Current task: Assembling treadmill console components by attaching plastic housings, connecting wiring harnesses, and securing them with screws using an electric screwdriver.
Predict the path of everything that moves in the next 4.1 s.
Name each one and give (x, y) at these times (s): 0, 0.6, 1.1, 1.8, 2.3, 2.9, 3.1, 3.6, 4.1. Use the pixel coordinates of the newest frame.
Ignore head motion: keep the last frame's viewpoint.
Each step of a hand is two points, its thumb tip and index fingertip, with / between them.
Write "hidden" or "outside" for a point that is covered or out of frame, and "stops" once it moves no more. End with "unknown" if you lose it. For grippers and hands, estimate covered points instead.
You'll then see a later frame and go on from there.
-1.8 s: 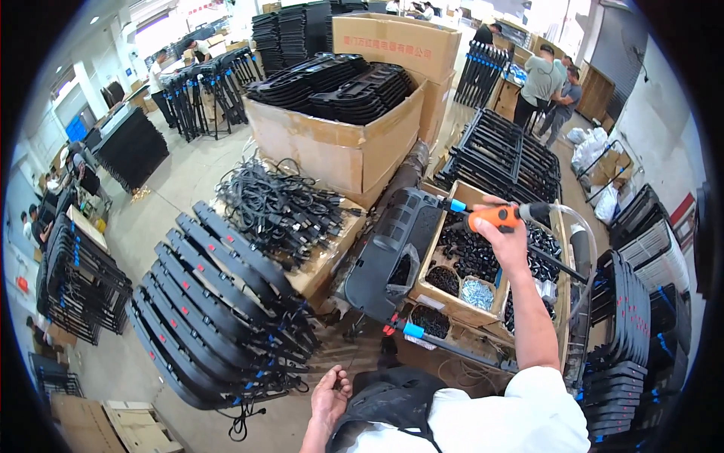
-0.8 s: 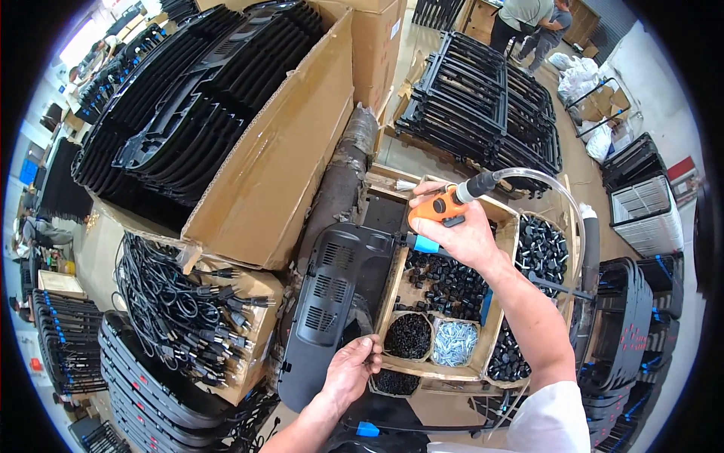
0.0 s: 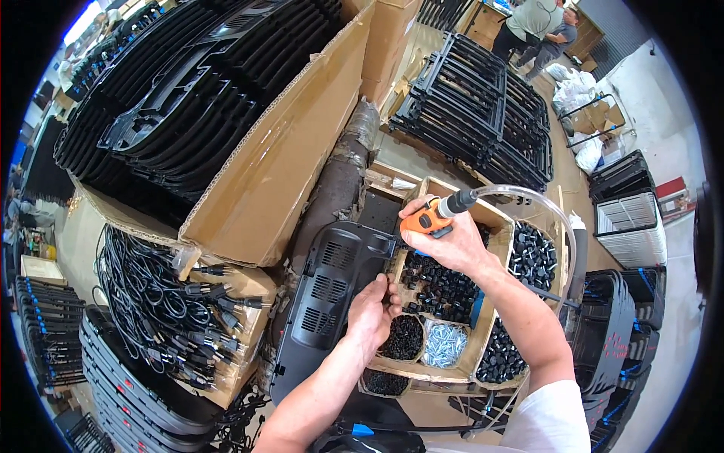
orange electric screwdriver: (430, 217) (451, 236) (447, 230) (405, 202) (397, 202) (399, 253) (397, 254) (387, 245) (363, 216)
left hand: (381, 276)/(394, 280) (372, 245)/(384, 246) (372, 244)/(383, 244) (386, 281)/(402, 279) (370, 285)/(377, 279) (330, 264)/(343, 259) (327, 266)/(340, 262) (325, 255)/(341, 255) (358, 313)/(375, 314)
right hand: (409, 239)/(409, 218) (423, 252)/(425, 214) (417, 250)/(418, 210) (376, 221)/(380, 188) (370, 224)/(371, 203) (363, 281)/(360, 235) (359, 284)/(357, 237) (344, 275)/(346, 231) (325, 243)/(329, 205)

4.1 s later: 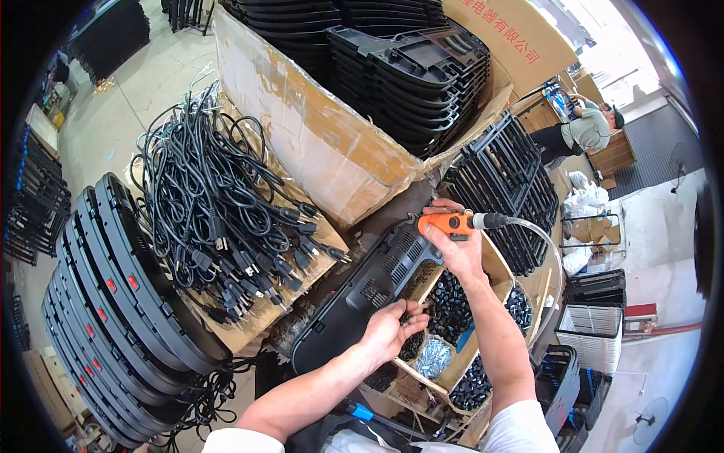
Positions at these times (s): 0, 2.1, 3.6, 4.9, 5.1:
orange electric screwdriver: (449, 224) (522, 380) (456, 346) stops
left hand: (401, 300)/(414, 305) (383, 380)/(379, 374) (422, 369)/(422, 363) (405, 360)/(403, 366) (404, 359)/(401, 365)
right hand: (427, 230)/(437, 206) (502, 376)/(516, 361) (428, 365)/(434, 355) (424, 367)/(426, 365) (420, 368)/(421, 366)

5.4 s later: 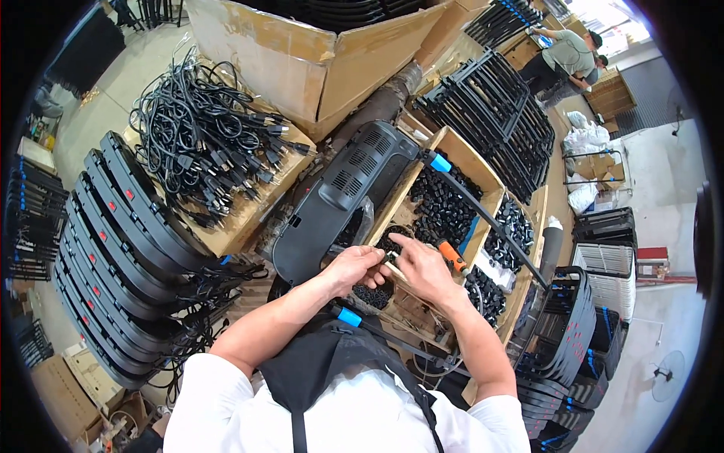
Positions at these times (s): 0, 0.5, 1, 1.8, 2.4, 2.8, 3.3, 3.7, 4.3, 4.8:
left hand: (382, 252)/(385, 262) (354, 244)/(363, 255) (309, 267)/(320, 264) (328, 231)/(339, 232) (340, 199)/(358, 210) (341, 238)/(354, 245) (357, 252)/(365, 259) (383, 251)/(387, 258) (396, 228)/(392, 235) (395, 230)/(402, 236)
right hand: (406, 258)/(398, 243) (364, 260)/(365, 243) (304, 228)/(306, 215) (347, 223)/(342, 221) (361, 171)/(363, 159) (356, 151)/(359, 140) (411, 240)/(411, 238) (398, 264)/(401, 250) (401, 254)/(401, 249) (429, 261)/(424, 259)

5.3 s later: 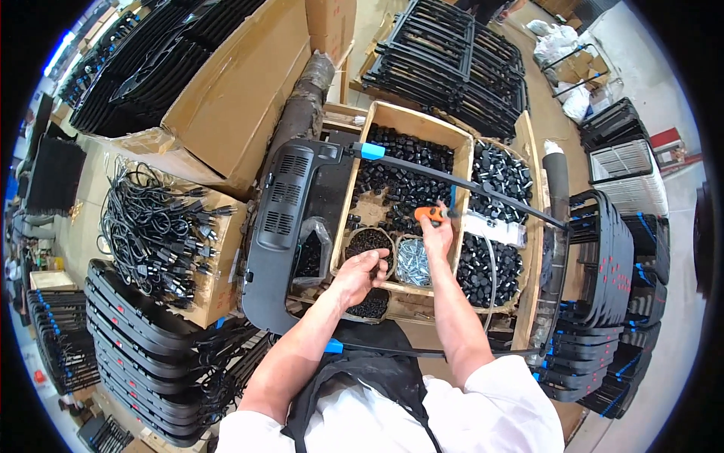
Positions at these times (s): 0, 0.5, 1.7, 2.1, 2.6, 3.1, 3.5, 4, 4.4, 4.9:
orange electric screwdriver: (431, 215) (440, 207) (356, 213) (338, 177) (307, 142) (294, 136) (287, 136) (304, 152) (311, 174) (304, 179)
handful of black screws: (374, 270) (367, 270) (316, 232) (325, 250) (320, 251) (313, 246) (304, 235) (297, 216) stops
left hand: (379, 252)/(390, 253) (363, 252)/(374, 251) (313, 216)/(325, 209) (316, 223)/(330, 222) (312, 229)/(326, 225) (302, 222)/(317, 221) (289, 212)/(304, 213) (280, 199)/(292, 195) stops
right hand: (427, 217)/(439, 209) (422, 208)/(434, 196) (331, 225)/(339, 187) (311, 188)/(322, 154) (284, 154)/(293, 130) (274, 152)/(280, 130) (268, 153)/(274, 133) (277, 168)/(283, 138) (285, 187)/(293, 156) (280, 194)/(284, 162)

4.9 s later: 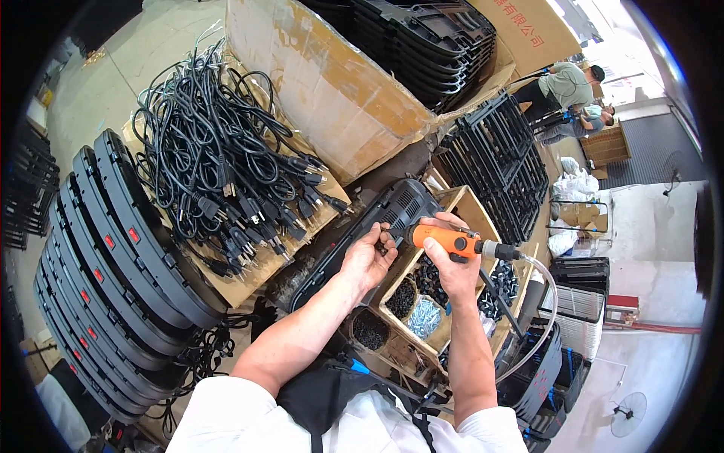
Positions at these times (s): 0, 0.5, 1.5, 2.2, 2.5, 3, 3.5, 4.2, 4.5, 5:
orange electric screwdriver: (446, 240) (438, 219) (442, 263) (420, 311) (403, 302) (381, 290) (368, 280) (388, 328) (379, 319) (353, 311)
handful of black screws: (381, 247) (386, 284) (357, 304) (347, 302) (352, 306) (344, 315) (335, 324) (330, 311) (330, 309) hidden
left hand: (374, 224)/(385, 226) (386, 258)/(398, 264) (358, 285)/(372, 285) (341, 278)/(358, 281) (343, 285)/(361, 289) (343, 306)/(356, 310) (332, 295)/(342, 304) (321, 285)/(334, 290) (323, 286)/(334, 282) (328, 292)/(339, 289)
right hand: (428, 241)/(440, 216) (420, 218)/(435, 198) (425, 265)/(436, 237) (401, 311)/(414, 281) (382, 302)/(397, 273) (363, 290)/(375, 261) (349, 284)/(356, 258) (370, 328)/(384, 295) (360, 319)/(374, 288) (337, 310)/(343, 287)

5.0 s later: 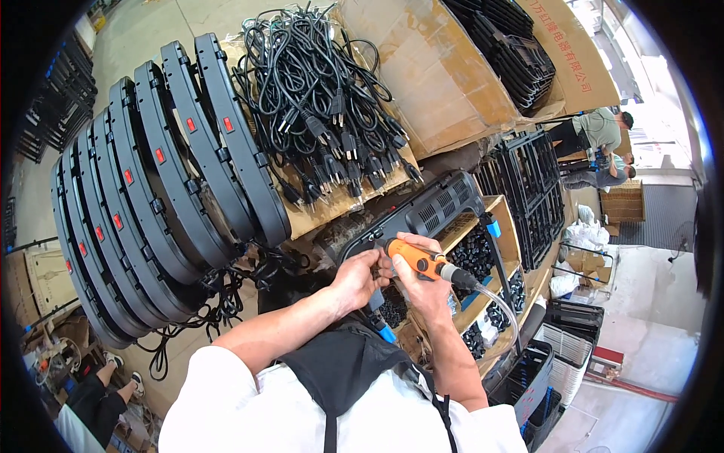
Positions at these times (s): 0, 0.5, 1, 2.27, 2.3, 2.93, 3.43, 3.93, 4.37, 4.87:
orange electric screwdriver: (419, 259) (481, 288) (461, 436) hidden hidden (404, 346) (404, 346) (404, 346) (404, 346) hidden
black treadmill console frame: (409, 220) (409, 220) (409, 220) (409, 224) (408, 222) (444, 210) (603, 122) hidden hidden (154, 273)
left hand: (376, 252)/(387, 251) (389, 262)/(397, 262) (451, 266)/(449, 268) (414, 326)/(400, 319) (418, 326)/(407, 319) (291, 345)/(297, 343) (315, 348)/(319, 334) outside outside (66, 335)/(71, 322)
right hand: (397, 259)/(409, 239) (464, 286)/(485, 265) (447, 435)/(456, 430) (414, 357)/(417, 341) (408, 349)/(412, 331) (460, 325)/(469, 319) unknown

